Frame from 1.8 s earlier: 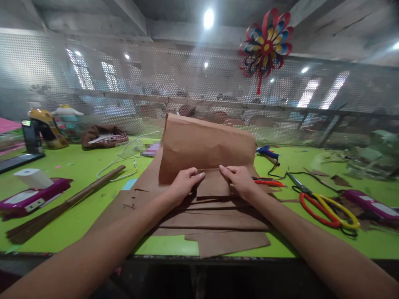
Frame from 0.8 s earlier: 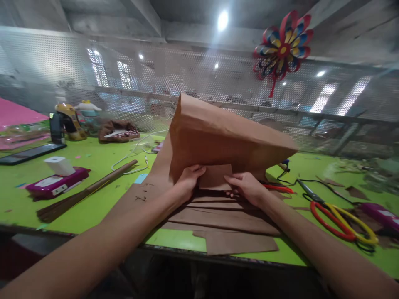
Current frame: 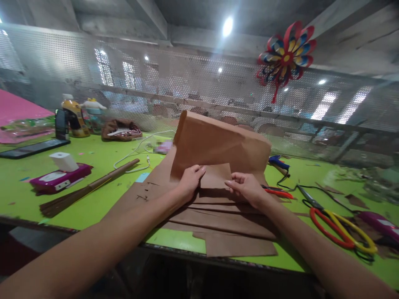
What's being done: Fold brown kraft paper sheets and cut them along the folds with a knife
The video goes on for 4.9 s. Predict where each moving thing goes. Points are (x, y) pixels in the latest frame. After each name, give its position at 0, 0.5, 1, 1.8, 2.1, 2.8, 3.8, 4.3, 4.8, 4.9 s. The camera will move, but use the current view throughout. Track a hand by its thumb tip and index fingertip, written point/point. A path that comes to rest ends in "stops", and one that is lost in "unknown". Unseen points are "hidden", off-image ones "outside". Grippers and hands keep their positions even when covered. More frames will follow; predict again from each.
large folded brown kraft paper sheet: (218, 155) (220, 155) (223, 156) (217, 160) (218, 166) stops
small brown paper template: (215, 177) (221, 184) (222, 186) (223, 184) (225, 185) (221, 192) (231, 166) (222, 179) (221, 182) (221, 184)
left hand: (210, 168)/(207, 173) (217, 172)/(211, 178) (216, 172)/(212, 178) (208, 182)/(214, 177) (216, 179)/(215, 171) (221, 181)/(220, 170) (210, 174)/(208, 169) (211, 187)/(213, 185) (214, 188)/(217, 182) (214, 187)/(218, 183)
right hand: (224, 182)/(229, 186) (231, 171)/(231, 179) (233, 171)/(227, 172) (235, 170)/(229, 171) (233, 172)/(228, 172) (229, 186)/(222, 179) (236, 169)/(233, 169) (225, 185)/(222, 185) (225, 189)/(221, 186) (226, 189)/(220, 185)

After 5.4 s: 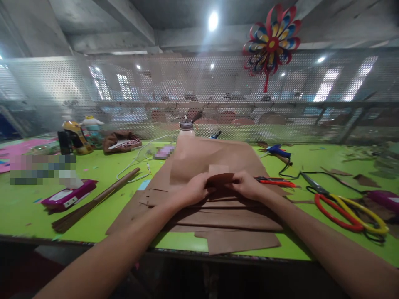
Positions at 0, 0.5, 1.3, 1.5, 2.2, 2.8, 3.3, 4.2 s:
large folded brown kraft paper sheet: (215, 166) (215, 166) (215, 166) (215, 166) (215, 166) (215, 166) (215, 166) (214, 178)
small brown paper template: (220, 182) (220, 180) (215, 167) (217, 169) (218, 176) (229, 169) (231, 170) (230, 229)
left hand: (214, 190)/(220, 180) (213, 186)/(214, 186) (213, 177)/(210, 173) (211, 173)/(205, 163) (215, 180)/(214, 174) (218, 196)/(215, 185) (191, 234)/(217, 207) (199, 200)/(207, 192)
right hand: (224, 187)/(219, 187) (224, 184)/(220, 186) (221, 175)/(224, 160) (225, 175)/(229, 157) (222, 179)/(227, 158) (230, 172)/(232, 163) (234, 172)/(236, 167) (260, 236)/(244, 239)

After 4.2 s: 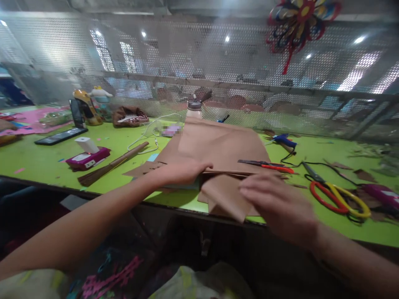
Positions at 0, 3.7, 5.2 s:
left hand: (201, 173)/(209, 167) (176, 153)/(176, 148) (165, 153)/(168, 158)
right hand: (253, 199)/(240, 199) (263, 169)/(261, 168) (262, 177)/(255, 174)

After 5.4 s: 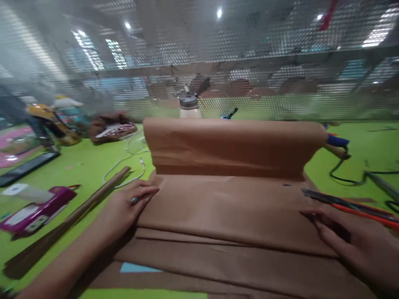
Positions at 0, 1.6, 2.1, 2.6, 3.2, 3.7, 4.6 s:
large folded brown kraft paper sheet: (224, 184) (214, 181) (214, 176) (223, 181) (226, 191) (220, 188) (224, 185)
right hand: (316, 225)/(302, 212) (319, 215)/(298, 204) (322, 218)/(301, 207) (316, 216)/(295, 207) (223, 266)/(209, 233) (225, 261)/(216, 220) (249, 248)/(241, 218)

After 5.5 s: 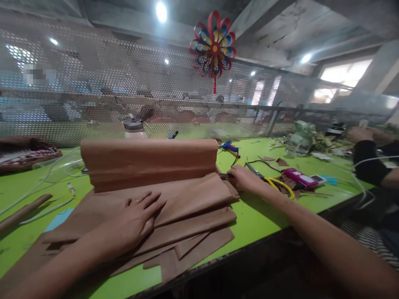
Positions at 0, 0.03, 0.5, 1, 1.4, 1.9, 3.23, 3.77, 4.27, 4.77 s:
large folded brown kraft paper sheet: (159, 184) (159, 184) (160, 183) (161, 181) (166, 184) (164, 186) (165, 190) (166, 190) (161, 182) (162, 178)
orange utility knife: (227, 176) (226, 174) (238, 184) (238, 174) stops
right hand: (232, 178)/(230, 178) (232, 177)/(230, 177) (226, 167)/(230, 173) (218, 187)/(222, 193) (221, 188)/(222, 193) (220, 186)/(223, 192) (170, 219)/(166, 205) (170, 222)/(166, 207) (169, 219)/(165, 205) (170, 218)/(166, 204)

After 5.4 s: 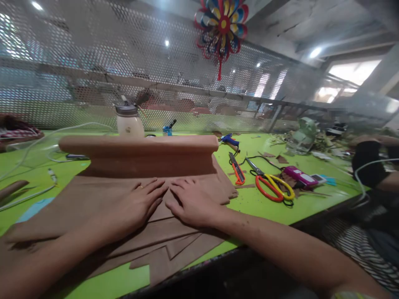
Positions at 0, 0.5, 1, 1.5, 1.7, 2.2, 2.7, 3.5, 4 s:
large folded brown kraft paper sheet: (153, 180) (155, 182) (155, 179) (156, 182) (156, 178) (160, 185) (158, 183) (154, 191) (153, 189)
left hand: (159, 199)/(168, 187) (162, 204)/(169, 189) (162, 203)/(169, 190) (165, 206)/(172, 190) (164, 207)/(172, 191) (165, 214)/(172, 195) (166, 211)/(170, 191) stops
right hand: (166, 205)/(168, 191) (201, 196)/(204, 183) (214, 173)/(210, 171) (205, 174)/(212, 177) (207, 175)/(211, 175) (210, 177)/(208, 178) (211, 177)/(207, 178) (203, 178)/(202, 176) (171, 261)/(164, 219)

